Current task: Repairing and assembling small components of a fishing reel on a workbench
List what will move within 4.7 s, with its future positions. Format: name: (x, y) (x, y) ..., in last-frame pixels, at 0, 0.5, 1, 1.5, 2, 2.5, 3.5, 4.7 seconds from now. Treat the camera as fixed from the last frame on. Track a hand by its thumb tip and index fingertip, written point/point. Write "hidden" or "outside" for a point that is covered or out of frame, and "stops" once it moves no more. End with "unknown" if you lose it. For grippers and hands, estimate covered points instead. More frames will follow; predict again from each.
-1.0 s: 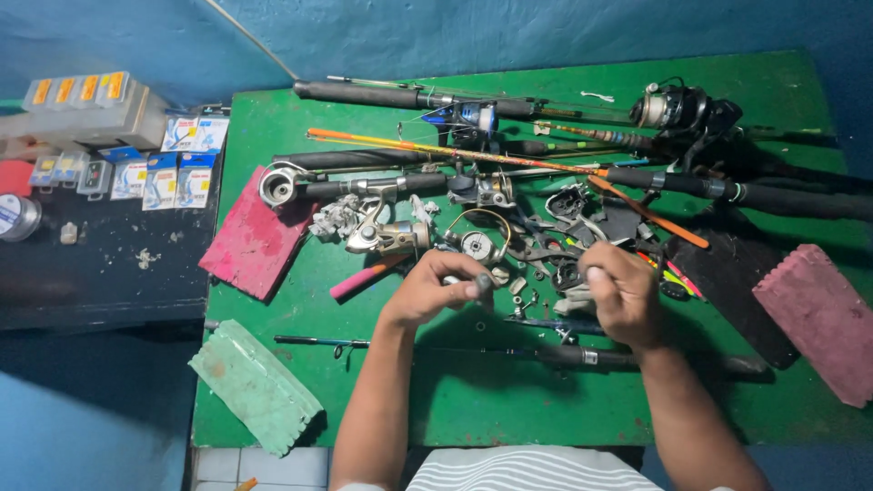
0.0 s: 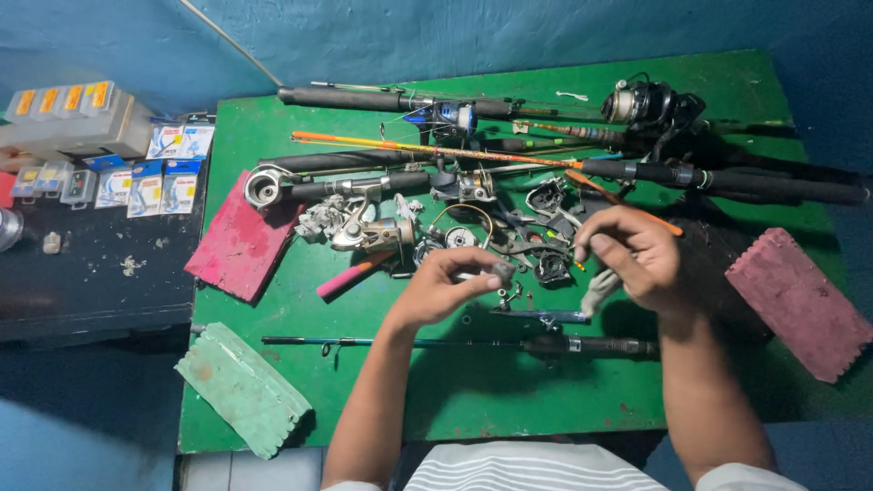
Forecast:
silver reel handle with dark knob: (490, 274) (486, 258) (476, 261) (401, 281) (399, 305) (426, 305) (402, 292) (402, 292)
small grey cleaning rag: (600, 288) (547, 303) (544, 313) (639, 281) (598, 272) (594, 272) (588, 272) (531, 247)
small round metal reel part: hidden hidden hidden (439, 297) (439, 297) hidden hidden (507, 246)
left hand: (504, 284)/(510, 265) (513, 271)/(514, 251) (502, 276)/(503, 250) (398, 280)/(413, 252) (389, 299)/(381, 273) (408, 298)/(396, 283) (462, 299)/(454, 291) (506, 247)/(507, 239)
right hand: (594, 235)/(580, 243) (532, 249)/(529, 267) (537, 283)/(524, 279) (614, 246)/(601, 238) (575, 257)/(572, 252) (564, 265)/(559, 258) (555, 267)/(555, 262) (532, 244)/(531, 218)

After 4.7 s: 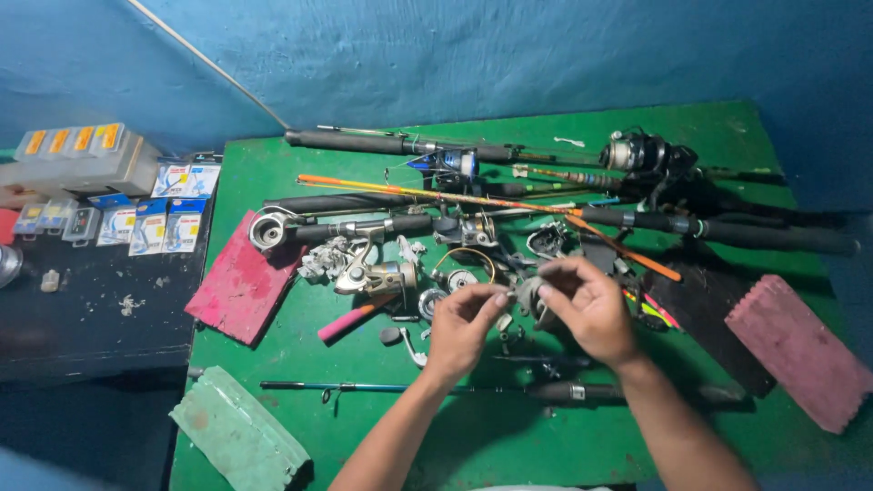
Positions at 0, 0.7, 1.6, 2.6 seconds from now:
small grey cleaning rag: (535, 296) (526, 314) stops
small round metal reel part: (511, 297) (517, 306) (519, 315) (523, 315)
left hand: (510, 297)/(512, 288) (511, 301)/(515, 301) (516, 313)/(519, 315) (522, 317)/(523, 315)
right hand: (536, 293)/(534, 267) (528, 302)/(523, 293) (531, 313)/(534, 312) (527, 310)/(527, 309)

